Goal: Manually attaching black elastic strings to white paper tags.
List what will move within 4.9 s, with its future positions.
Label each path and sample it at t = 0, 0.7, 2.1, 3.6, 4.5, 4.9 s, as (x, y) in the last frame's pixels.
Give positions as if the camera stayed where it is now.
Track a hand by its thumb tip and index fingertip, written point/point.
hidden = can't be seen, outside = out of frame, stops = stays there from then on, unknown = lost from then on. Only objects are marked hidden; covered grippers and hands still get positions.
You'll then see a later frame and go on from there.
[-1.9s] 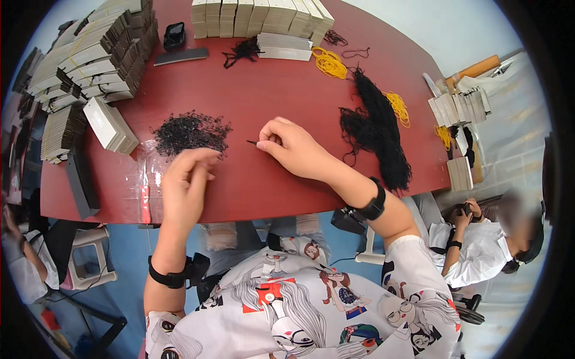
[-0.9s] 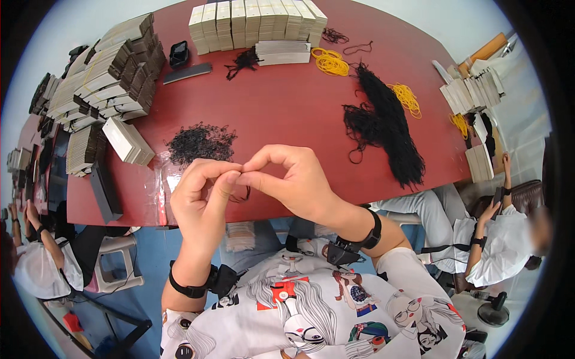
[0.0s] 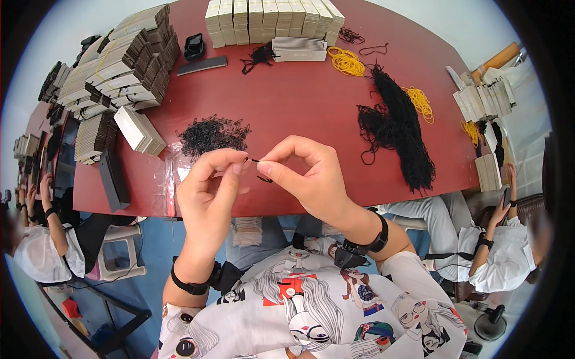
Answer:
black elastic string: (258, 167) (258, 150) (251, 175) (262, 170) (254, 164) (232, 171)
left hand: (239, 165)/(243, 149) (246, 144)/(246, 137) (242, 176)/(242, 162) (258, 172)/(254, 166) (245, 158)/(243, 154) (248, 175)/(244, 163)
right hand: (266, 169)/(266, 167) (259, 145)/(256, 142) (262, 174)/(258, 169) (271, 176)/(272, 171) (262, 164)/(264, 156) (263, 168)/(266, 163)

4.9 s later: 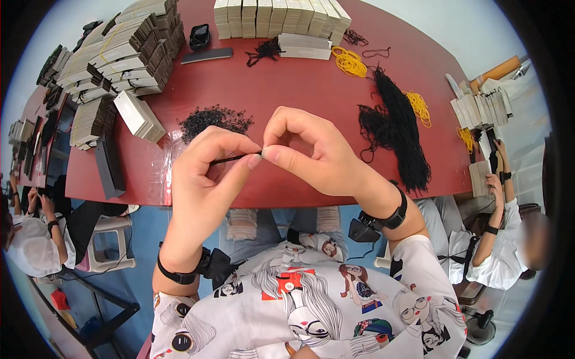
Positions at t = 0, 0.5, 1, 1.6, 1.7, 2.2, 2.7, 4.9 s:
black elastic string: (238, 158) (261, 149) (264, 153) (266, 175) (257, 172) (151, 218) (125, 235) (188, 212)
white paper tag: (128, 112) (128, 112) (128, 112) (128, 112) (128, 112) (128, 112) (132, 97) (193, 206)
left hand: (254, 163)/(250, 151) (250, 152)/(254, 147) (253, 158)/(254, 150) (243, 179)/(240, 172) (236, 179)/(233, 169) (142, 260)/(140, 254) (117, 244)/(120, 240) (184, 209)/(179, 202)
right hand: (270, 156)/(273, 152) (273, 142)/(279, 132) (278, 158)/(280, 147) (285, 172)/(280, 167) (286, 170)/(278, 169) (176, 177)/(180, 174) (135, 107)/(153, 91) (208, 221)/(203, 202)

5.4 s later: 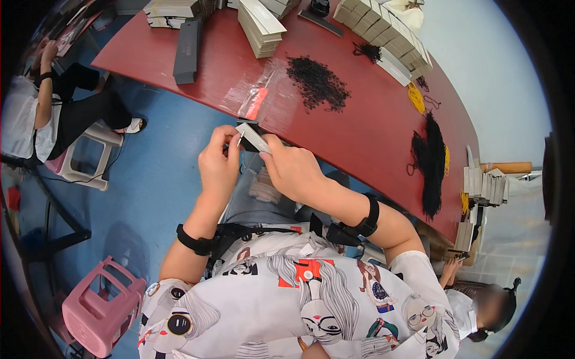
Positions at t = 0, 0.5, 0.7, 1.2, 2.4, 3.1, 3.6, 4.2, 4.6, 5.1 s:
black elastic string: (239, 143) (241, 146) (239, 151) (232, 155) (418, 149) (420, 116) (409, 123) (443, 114) (391, 93) (366, 73)
white paper tag: (254, 138) (255, 144) (255, 147) (249, 154) (393, 177) (420, 136) (407, 141) (389, 148) (396, 127) (385, 93)
left hand: (237, 136)/(235, 134) (238, 149)/(241, 146) (238, 152)/(243, 149) (226, 160)/(233, 150) (378, 140)/(379, 134) (381, 98)/(387, 98) (402, 116)/(402, 95) (401, 141)/(405, 123) (394, 117)/(392, 99) (357, 60)/(349, 53)
right hand: (264, 157)/(269, 143) (259, 162)/(266, 149) (267, 161)/(275, 148) (269, 175)/(259, 152) (426, 145)/(421, 145) (448, 128)/(447, 123) (407, 130)/(402, 112) (467, 97)/(462, 90) (406, 132)/(401, 114) (393, 100)/(396, 99)

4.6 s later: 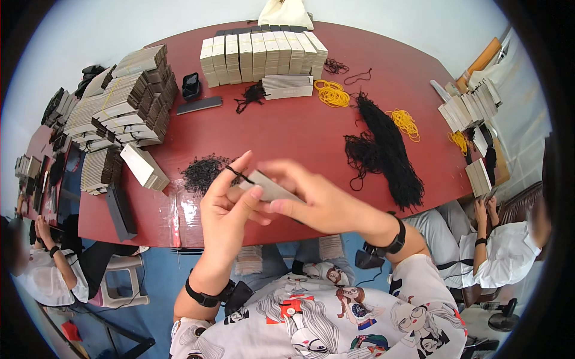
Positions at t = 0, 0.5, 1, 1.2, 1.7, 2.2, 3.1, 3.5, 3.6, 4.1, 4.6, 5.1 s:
black elastic string: (237, 173) (247, 134) (257, 99) hidden hidden hidden hidden hidden hidden hidden hidden hidden
white paper tag: (273, 191) (284, 128) (290, 96) stops
black elastic string: hidden hidden hidden hidden (353, 182) (412, 98) (310, 172) (296, 178) (273, 193) (274, 188) (267, 217) (259, 206)
left hand: (260, 188)/(257, 163) (218, 142)/(217, 133) (220, 199)/(215, 192) (223, 200)/(222, 196) (226, 207)/(223, 203) (226, 207)/(226, 203) (220, 209)/(220, 201) (221, 209)/(225, 204) (222, 209)/(225, 204) (223, 212)/(229, 207) (256, 220)/(256, 204) (256, 211)/(256, 202)
right hand: (277, 196)/(273, 172) (296, 129)/(299, 124) (297, 94)/(300, 88) (333, 144)/(335, 137) (356, 191)/(360, 188) (431, 54)/(432, 52) (350, 203)/(351, 192) (303, 200)/(306, 194) (288, 192)/(291, 187) (271, 189)/(275, 184) (268, 208)/(265, 213) (269, 216)/(268, 211)

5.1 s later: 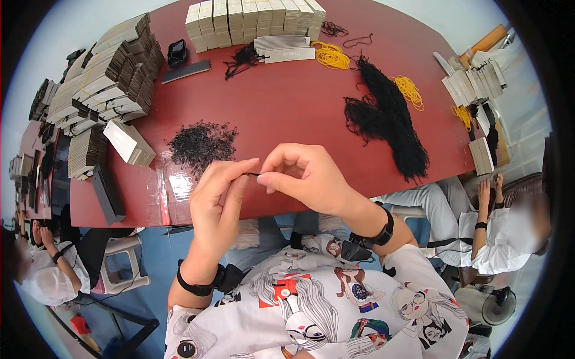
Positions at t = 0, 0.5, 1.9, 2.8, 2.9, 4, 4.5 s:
black elastic string: (253, 174) (254, 167) (252, 177) (248, 174) (248, 173) (262, 175) (248, 191)
left hand: (249, 179)/(249, 169) (240, 170)/(235, 159) (249, 188)/(246, 180) (240, 167)/(239, 166) (240, 168)/(239, 167) (253, 174)/(248, 173) (253, 171)/(247, 168)
right hand: (264, 185)/(263, 179) (262, 176)/(262, 171) (265, 179)/(261, 175) (260, 178)/(259, 188) (258, 176)/(257, 186) (274, 176)/(271, 172) (267, 179)/(266, 171)

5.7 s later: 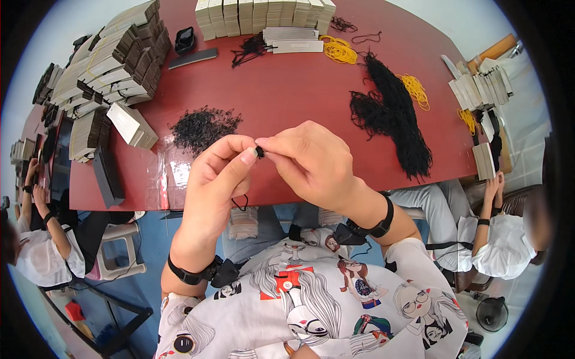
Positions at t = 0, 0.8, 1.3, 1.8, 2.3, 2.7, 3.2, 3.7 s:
black elastic string: (259, 153) (258, 164) (154, 215) (145, 277) (176, 249) (180, 234) (182, 222) (185, 218)
white paper tag: (123, 122) (123, 122) (123, 122) (119, 104) (195, 222) (190, 224) (191, 215) (195, 214)
left hand: (250, 153)/(255, 149) (240, 175)/(240, 164) (140, 267)/(139, 253) (122, 262)/(125, 255) (175, 254)/(173, 248) (180, 239)/(179, 237) (180, 227)/(181, 226) (178, 218)/(179, 211)
right hand: (276, 151)/(270, 142) (290, 156)/(279, 152) (185, 173)/(191, 173) (126, 113)/(142, 95) (208, 227)/(208, 220) (204, 227)/(205, 222) (208, 222)/(209, 215) (210, 224)/(205, 209)

